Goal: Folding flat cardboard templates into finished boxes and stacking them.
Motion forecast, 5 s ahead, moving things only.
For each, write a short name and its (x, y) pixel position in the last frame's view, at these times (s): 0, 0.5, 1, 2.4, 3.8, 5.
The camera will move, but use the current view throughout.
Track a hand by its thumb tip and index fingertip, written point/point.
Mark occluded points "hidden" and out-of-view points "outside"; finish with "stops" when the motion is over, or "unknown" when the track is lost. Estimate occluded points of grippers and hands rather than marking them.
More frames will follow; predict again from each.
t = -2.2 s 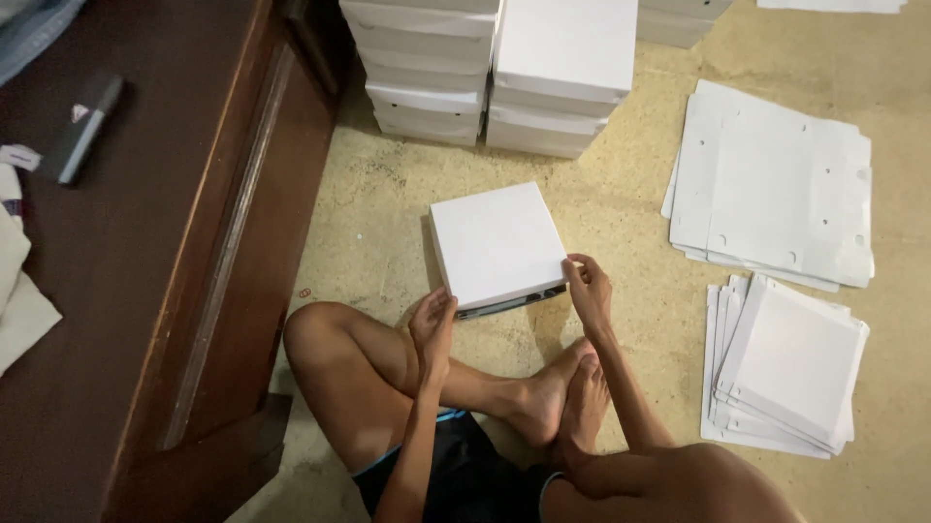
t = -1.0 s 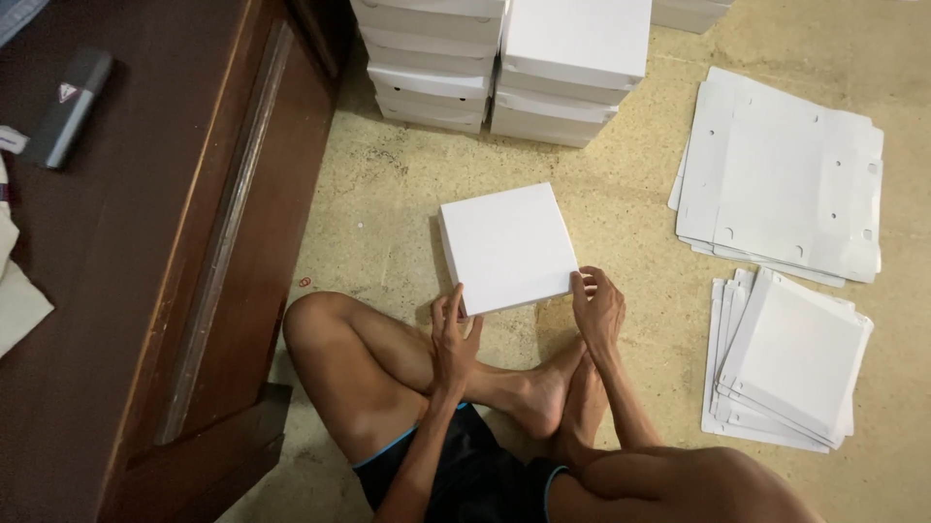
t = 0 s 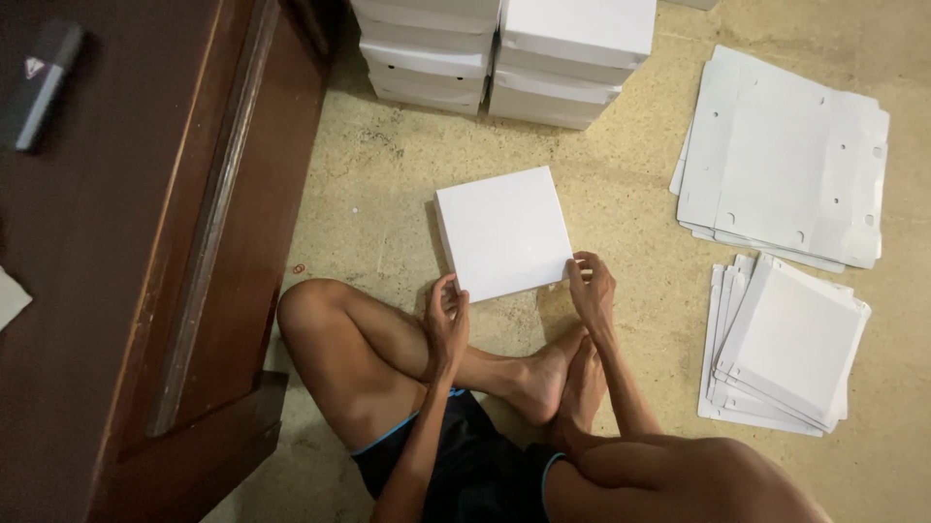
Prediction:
white lidded cardboard box: (503, 234) (506, 236) (504, 244) outside outside outside
white and grey cardboard box template: (786, 155) (786, 155) (786, 155) (786, 155) (786, 155) (831, 136)
left hand: (465, 291)/(454, 274) (478, 220)/(443, 190) (477, 228)/(438, 197) (451, 252)/(425, 227) (466, 267)/(445, 243) (750, 236)/(769, 198)
right hand: (572, 261)/(575, 258) (534, 259)/(563, 226) (551, 264)/(570, 234) outside (593, 293)/(592, 260) (640, 294)/(636, 293)

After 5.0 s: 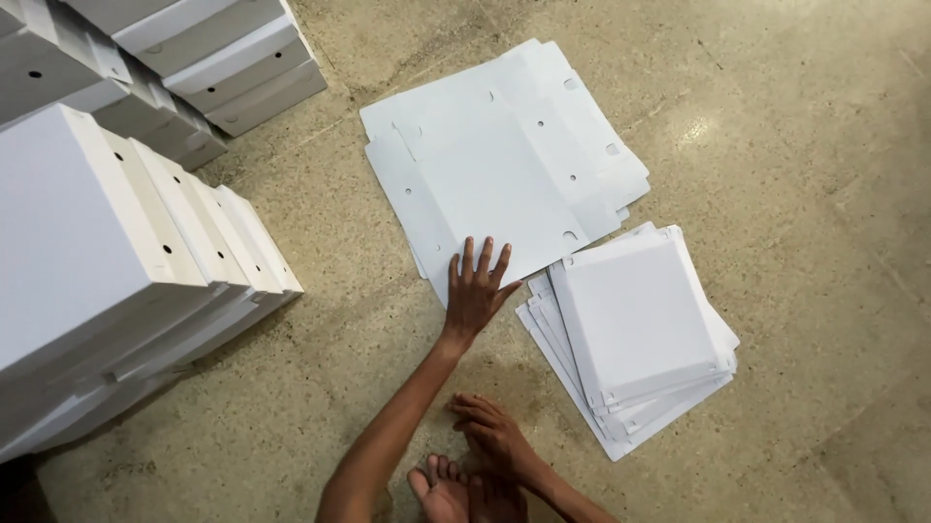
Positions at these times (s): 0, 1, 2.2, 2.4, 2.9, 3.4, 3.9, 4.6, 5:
white and grey cardboard box template: (502, 163) (345, 402) (295, 488) (297, 481) (281, 495) (285, 492) (300, 472) (310, 451) (311, 453)
left hand: (522, 282)/(506, 244) (89, 459)/(152, 438) outside outside outside outside outside outside/(251, 522) outside/(249, 519)
right hand: (461, 435)/(459, 433) (545, 384)/(536, 352) (432, 510)/(420, 495) outside/(408, 520) outside outside outside/(352, 464) (377, 519)/(374, 431) outside/(373, 440)

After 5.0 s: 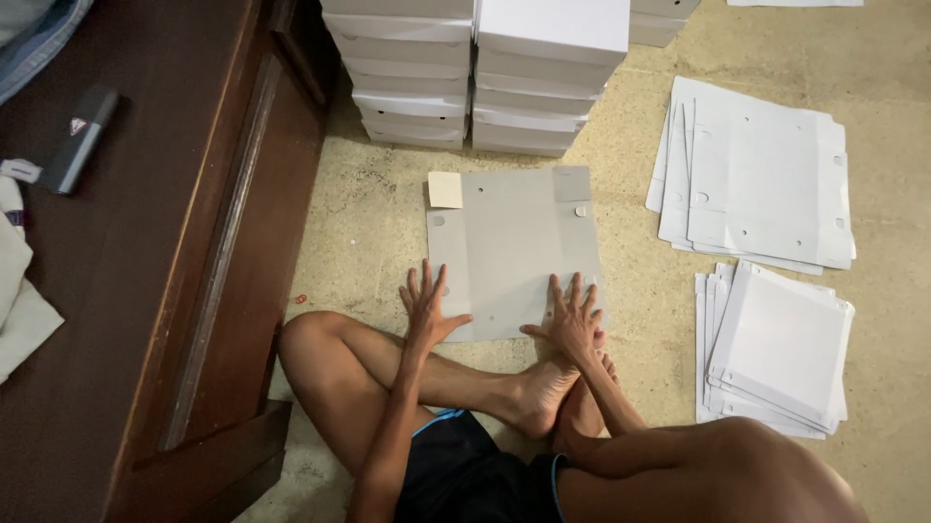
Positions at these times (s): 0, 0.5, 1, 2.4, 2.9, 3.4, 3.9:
white and grey cardboard box template: (515, 253) (516, 253) (515, 258) (533, 250) (535, 252) (529, 245) (524, 240)
left hand: (472, 319)/(444, 265) (470, 311)/(446, 267) (441, 295)/(428, 268) (455, 296)/(447, 280) (456, 296)/(448, 281) (462, 300)/(451, 283) (468, 304)/(459, 295)
right hand: (521, 333)/(555, 278) (523, 331)/(556, 278) (501, 334)/(511, 288) (468, 347)/(452, 332) (471, 348)/(466, 334) (493, 319)/(501, 296) (476, 291)/(488, 288)

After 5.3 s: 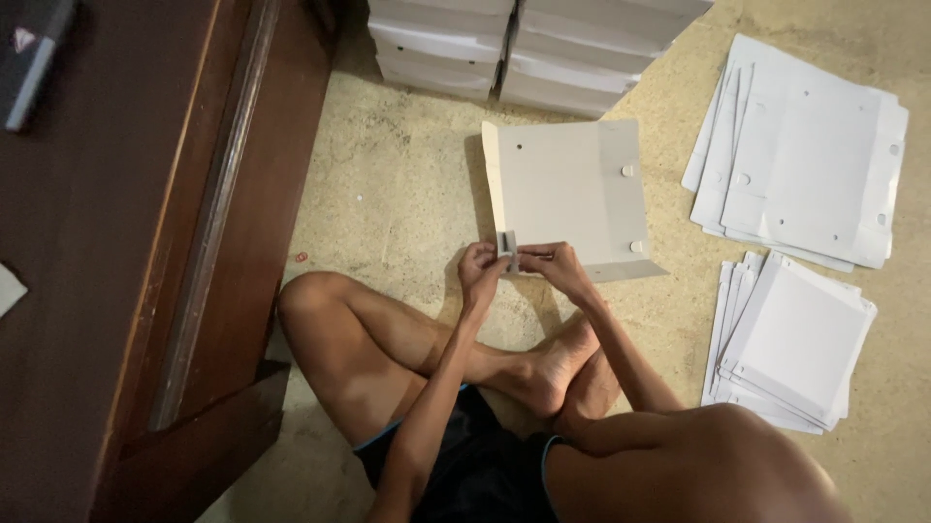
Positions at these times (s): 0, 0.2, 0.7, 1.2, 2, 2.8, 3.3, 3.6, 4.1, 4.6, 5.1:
white and grey cardboard box template: (564, 200) (569, 201) (573, 199) (579, 197) (582, 201) (584, 204) (581, 208) (565, 215) (542, 220) (548, 224) (537, 217)
left hand: (509, 257)/(496, 249) (514, 257)/(500, 250) (518, 255)/(506, 250) (527, 246)/(508, 245) (524, 248)/(515, 247) (530, 250)/(511, 253) (535, 252)/(507, 251) (495, 257)/(480, 235) (599, 319)/(612, 288) (613, 302)/(626, 291) (589, 266)/(573, 255)
right hand: (520, 260)/(519, 252) (521, 261)/(519, 253) (525, 259)/(523, 250) (522, 252)/(522, 246) (529, 253)/(520, 249) (529, 251)/(520, 256) (526, 257)/(520, 263) (601, 255)/(604, 243) (608, 293)/(612, 290) (617, 292)/(613, 291) (603, 295)/(613, 279)

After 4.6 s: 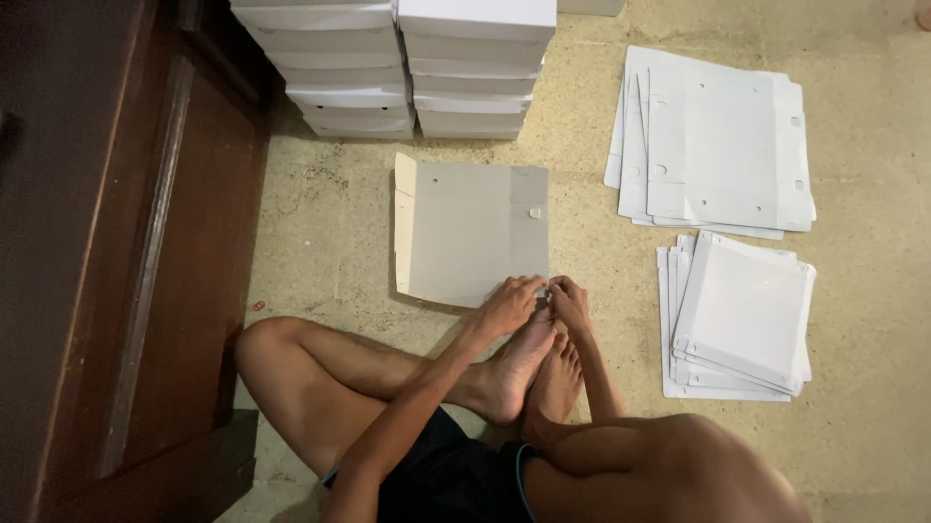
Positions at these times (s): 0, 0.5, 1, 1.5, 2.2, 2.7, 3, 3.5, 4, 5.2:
white and grey cardboard box template: (470, 232) (461, 228) (455, 222) (453, 222) (456, 222) (450, 222) (451, 222) (454, 224) (460, 241) (451, 257)
left hand: (535, 294)/(547, 282) (516, 267)/(502, 259) (511, 261)/(494, 272) (501, 272)/(490, 273) (500, 274)/(497, 280) (497, 272)/(494, 274) (502, 276)/(497, 278) (495, 285)/(497, 278) (501, 304)/(503, 295) (515, 235)/(495, 219)
right hand: (550, 288)/(547, 288) (535, 292)/(541, 276) (510, 291)/(516, 275) (498, 288)/(509, 273) (499, 280)/(509, 272) (502, 284)/(506, 272) (502, 288)/(505, 275) (505, 290)/(507, 278) (508, 288)/(513, 295) (518, 296)/(521, 297)

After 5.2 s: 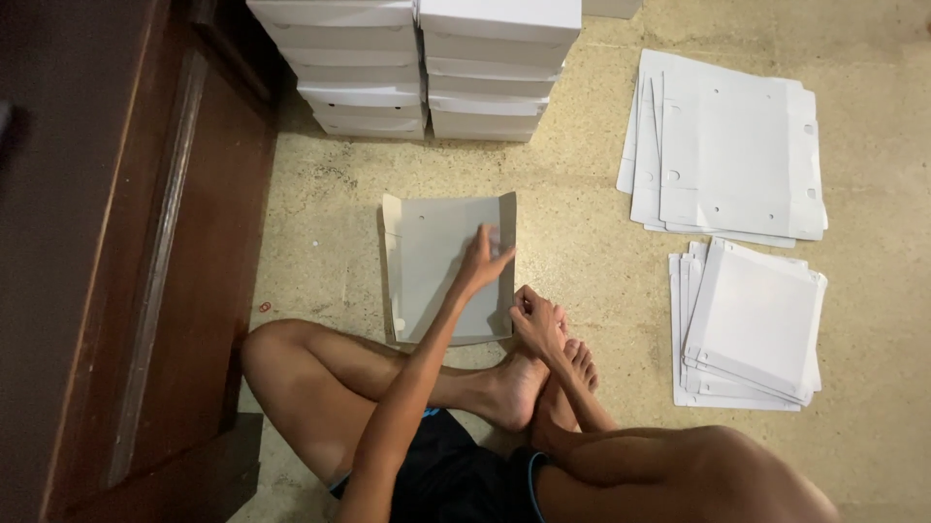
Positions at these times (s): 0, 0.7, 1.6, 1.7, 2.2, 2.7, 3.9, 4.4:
white and grey cardboard box template: (448, 269) (438, 281) (452, 279) (454, 279) (455, 273) (458, 272) (467, 283) (465, 285)
left hand: (514, 249)/(494, 230) (490, 262)/(494, 227) (516, 272)/(512, 246) (512, 266)/(515, 244) (516, 269)/(519, 240) (524, 268)/(527, 245) (421, 234)/(418, 231) (407, 238)/(407, 228)
right hand: (516, 311)/(519, 311) (506, 261)/(506, 251) (514, 250)/(525, 246) (516, 251)/(525, 247) (518, 252)/(528, 249) (526, 257)/(531, 251) (469, 247)/(476, 239) (416, 257)/(428, 229)

